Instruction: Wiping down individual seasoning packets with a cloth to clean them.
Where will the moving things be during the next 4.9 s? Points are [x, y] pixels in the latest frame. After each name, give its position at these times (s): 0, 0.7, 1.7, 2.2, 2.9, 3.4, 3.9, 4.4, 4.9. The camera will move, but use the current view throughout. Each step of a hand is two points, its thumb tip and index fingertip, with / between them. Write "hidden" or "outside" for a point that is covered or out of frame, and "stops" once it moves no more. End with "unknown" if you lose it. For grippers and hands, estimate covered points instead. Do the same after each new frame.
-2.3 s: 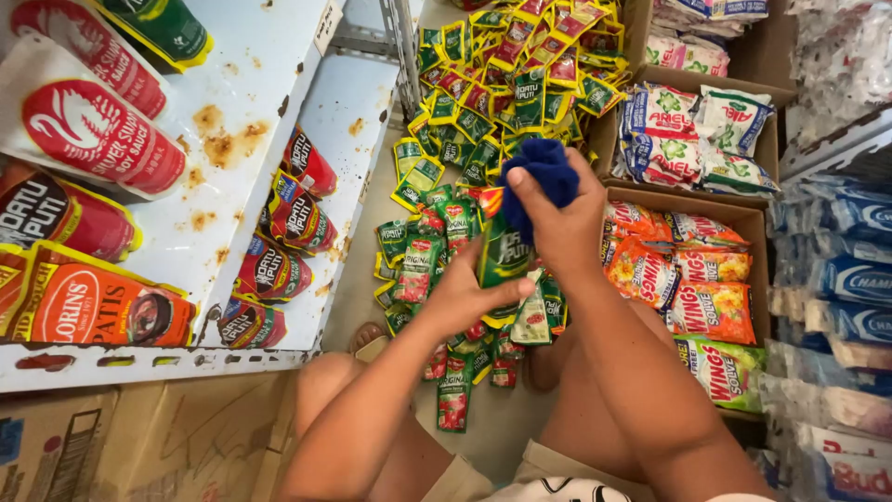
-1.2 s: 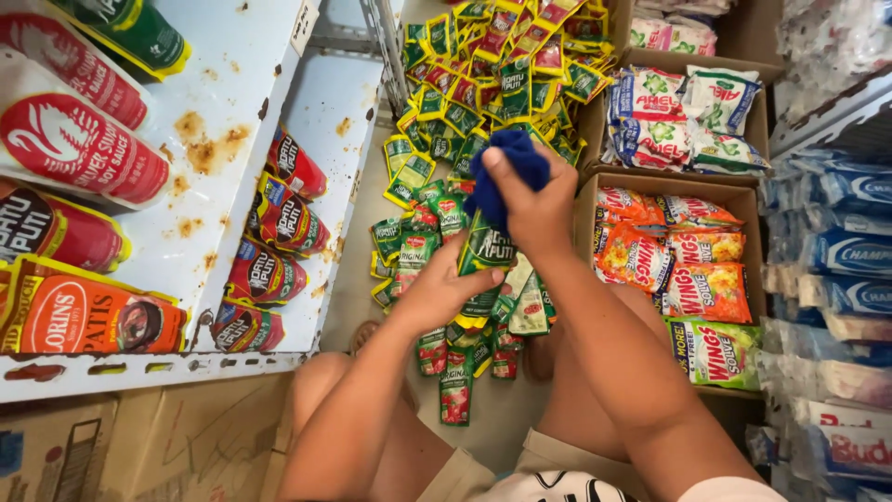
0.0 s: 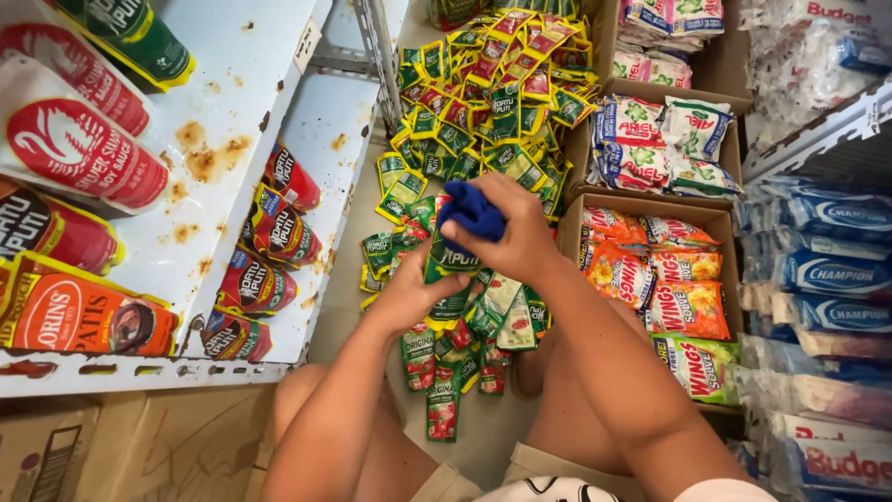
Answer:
dark blue cloth: [471, 213] [532, 178] [524, 159] [451, 223] [479, 189] [496, 184] [494, 176] [488, 204] [503, 189]
green Datu Puti pouch with yellow edges: [452, 268] [486, 257] [435, 247] [433, 281] [431, 258] [452, 253] [391, 213] [438, 222] [425, 228]
left hand: [471, 290]/[472, 256] [501, 281]/[498, 243] [436, 272]/[444, 233] [440, 295]/[448, 264] [446, 273]/[437, 232] [470, 270]/[462, 224] [389, 229]/[394, 204] [444, 241]/[439, 215] [421, 249]/[422, 219]
right hand: [441, 230]/[460, 195] [514, 138]/[530, 158] [596, 139]/[521, 115] [420, 247]/[434, 205] [458, 179]/[480, 170] [466, 166]/[478, 171] [534, 130]/[502, 134] [459, 186]/[476, 187] [494, 160]/[507, 162]

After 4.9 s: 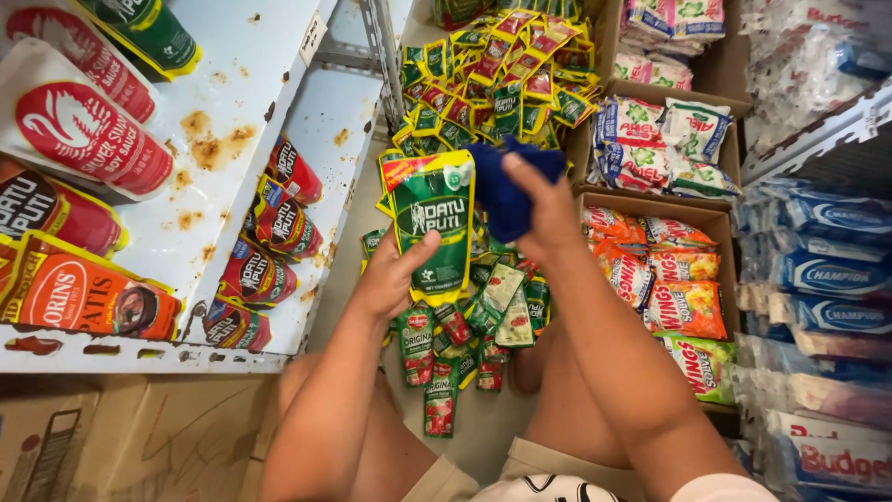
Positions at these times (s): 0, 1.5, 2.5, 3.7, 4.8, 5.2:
dark blue cloth: [511, 184] [478, 201] [444, 239] [457, 229] [481, 193] [461, 220]
green Datu Puti pouch with yellow edges: [432, 223] [370, 199] [373, 205] [433, 280] [402, 232] [412, 242]
left hand: [428, 243]/[430, 214] [364, 215]/[361, 187] [370, 215]/[367, 195] [341, 207]/[438, 216] [411, 216]/[397, 192] [428, 225]/[418, 210]
right hand: [503, 156]/[516, 157] [493, 167]/[473, 168] [416, 244]/[421, 229] [449, 250]/[444, 223] [480, 175]/[481, 161] [437, 217]/[444, 202]

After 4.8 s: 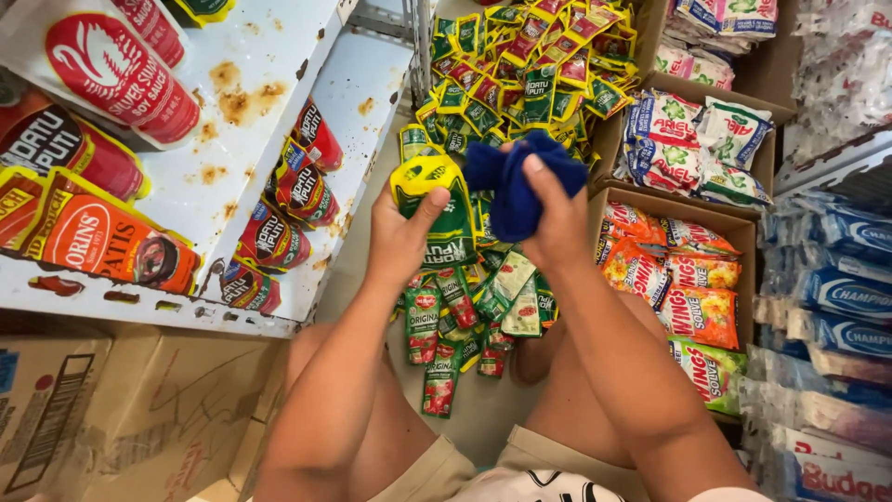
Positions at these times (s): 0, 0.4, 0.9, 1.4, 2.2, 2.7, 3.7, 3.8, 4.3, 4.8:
dark blue cloth: [524, 179] [497, 205] [461, 229] [499, 197] [475, 233] [524, 189] [523, 191] [514, 196] [476, 230] [508, 201]
green Datu Puti pouch with yellow edges: [435, 212] [446, 223] [395, 206] [383, 202] [408, 207] [443, 244] [444, 258] [444, 254] [439, 246] [441, 227]
left hand: [447, 195]/[433, 170] [465, 207]/[454, 190] [380, 175]/[376, 168] [370, 168]/[363, 159] [433, 251]/[399, 177] [460, 280]/[457, 239] [458, 290]/[458, 261] [456, 287]/[456, 255] [461, 285]/[444, 234] [452, 264]/[442, 222]
right hand: [526, 159]/[527, 145] [473, 199]/[481, 185] [435, 237]/[445, 221] [500, 175]/[502, 161] [449, 239]/[453, 212] [524, 174]/[525, 151] [513, 176]/[521, 162] [513, 182]/[513, 167] [465, 238]/[458, 216] [481, 210]/[481, 177]

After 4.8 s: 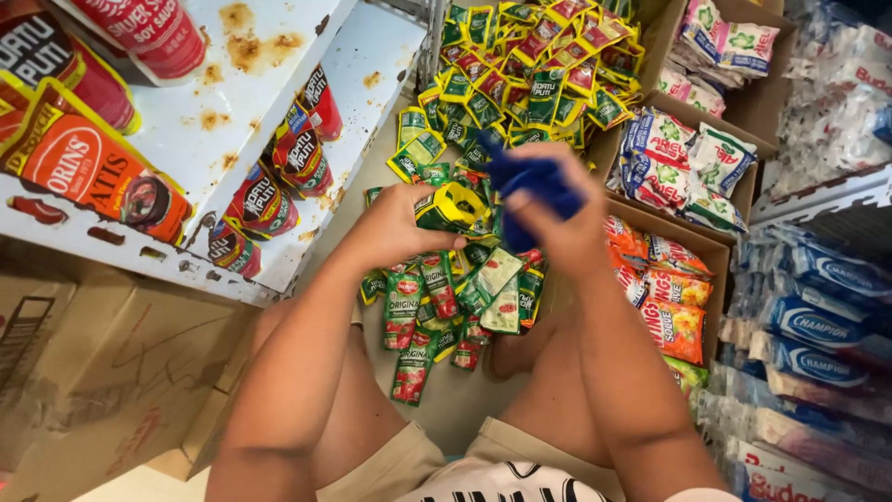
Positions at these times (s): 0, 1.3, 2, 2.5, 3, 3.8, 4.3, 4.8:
dark blue cloth: [532, 191] [505, 213] [498, 232] [507, 217] [485, 228] [486, 245] [520, 207] [478, 224]
green Datu Puti pouch with yellow edges: [452, 211] [444, 217] [442, 221] [439, 210] [432, 212] [435, 231] [439, 214] [418, 211]
left hand: [460, 250]/[451, 206] [455, 239]/[467, 196] [429, 231]/[461, 189] [454, 230]/[460, 191] [453, 231]/[464, 203] [444, 254]/[465, 220] [456, 243]/[457, 212] [438, 241]/[445, 213]
right hand: [503, 197]/[508, 163] [492, 226]/[490, 200] [492, 240]/[483, 218] [491, 221]/[495, 192] [471, 243]/[459, 183] [474, 257]/[448, 194] [499, 208]/[504, 171] [449, 242]/[446, 208]

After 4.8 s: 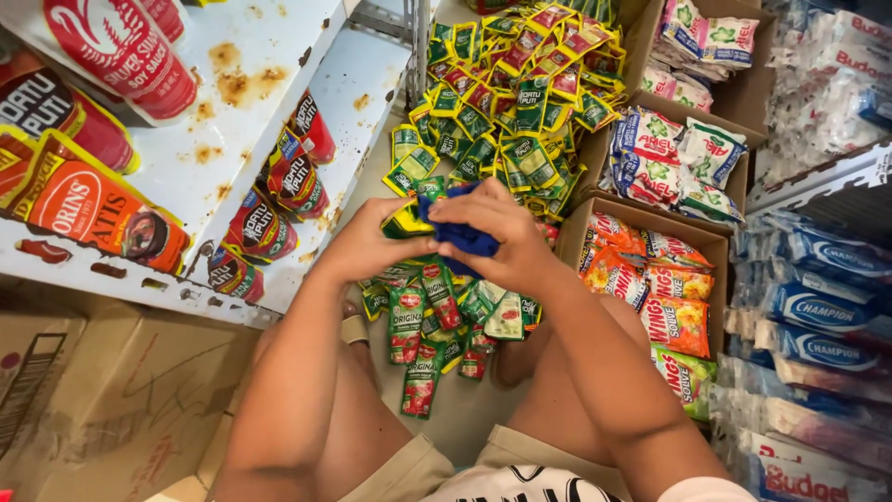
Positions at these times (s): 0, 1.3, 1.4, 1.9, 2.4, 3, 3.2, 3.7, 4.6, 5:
dark blue cloth: [463, 231] [508, 234] [525, 218] [473, 268] [519, 227] [566, 222] [563, 212] [565, 173] [453, 296] [512, 212]
green Datu Puti pouch with yellow edges: [407, 222] [437, 232] [435, 222] [365, 180] [434, 166] [460, 205] [470, 207] [454, 192] [446, 186] [470, 239]
left hand: [428, 250]/[434, 223] [453, 265]/[461, 237] [452, 250]/[454, 220] [322, 153]/[373, 145] [358, 175]/[384, 145] [368, 167]/[425, 165] [406, 162]/[483, 144] [381, 177]/[443, 166] [370, 164]/[436, 150] [423, 168]/[501, 167]
right hand: [435, 250]/[430, 218] [481, 244]/[483, 196] [505, 214]/[507, 171] [440, 240]/[428, 215] [495, 188]/[498, 187] [535, 193]/[541, 202] [532, 181]/[536, 182] [584, 138]/[575, 140] [442, 304]/[430, 290] [488, 236]/[495, 190]

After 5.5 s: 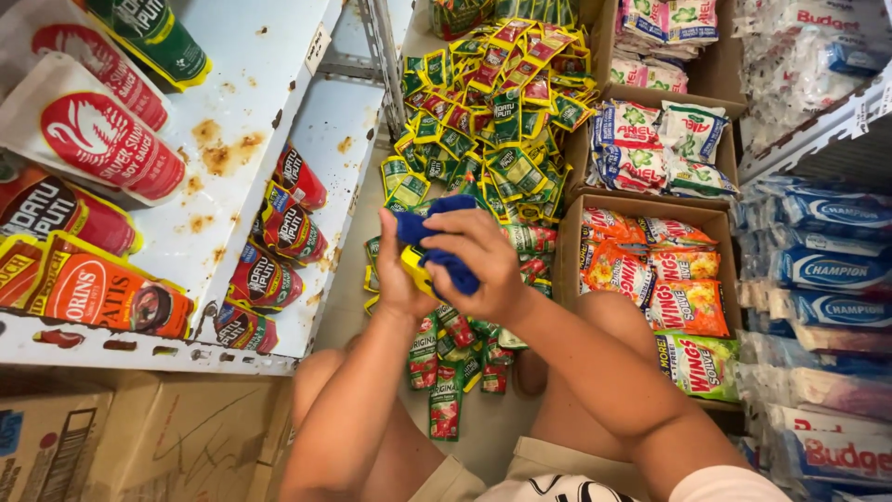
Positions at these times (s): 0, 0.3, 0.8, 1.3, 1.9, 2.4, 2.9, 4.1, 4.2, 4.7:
dark blue cloth: [439, 240] [467, 205] [451, 223] [436, 243] [496, 205] [496, 213] [511, 194] [537, 181] [537, 168] [383, 261]
green Datu Puti pouch with yellow edges: [421, 262] [448, 256] [434, 262] [422, 270] [456, 254] [452, 261] [480, 241] [400, 217] [395, 222] [413, 203]
left hand: [376, 208]/[441, 205] [372, 219]/[452, 204] [373, 220]/[440, 208] [365, 221]/[436, 203] [378, 224]/[460, 209] [383, 211]/[464, 209] [403, 210]/[436, 215] [361, 205]/[394, 173] [364, 199]/[391, 172] [350, 200]/[429, 185]
right hand: [430, 265]/[424, 242] [456, 201]/[456, 194] [437, 228]/[434, 218] [425, 255]/[422, 246] [476, 187]/[473, 180] [463, 204]/[476, 195] [488, 175]/[508, 175] [576, 150]/[545, 134] [569, 153]/[545, 125] [380, 313]/[364, 251]

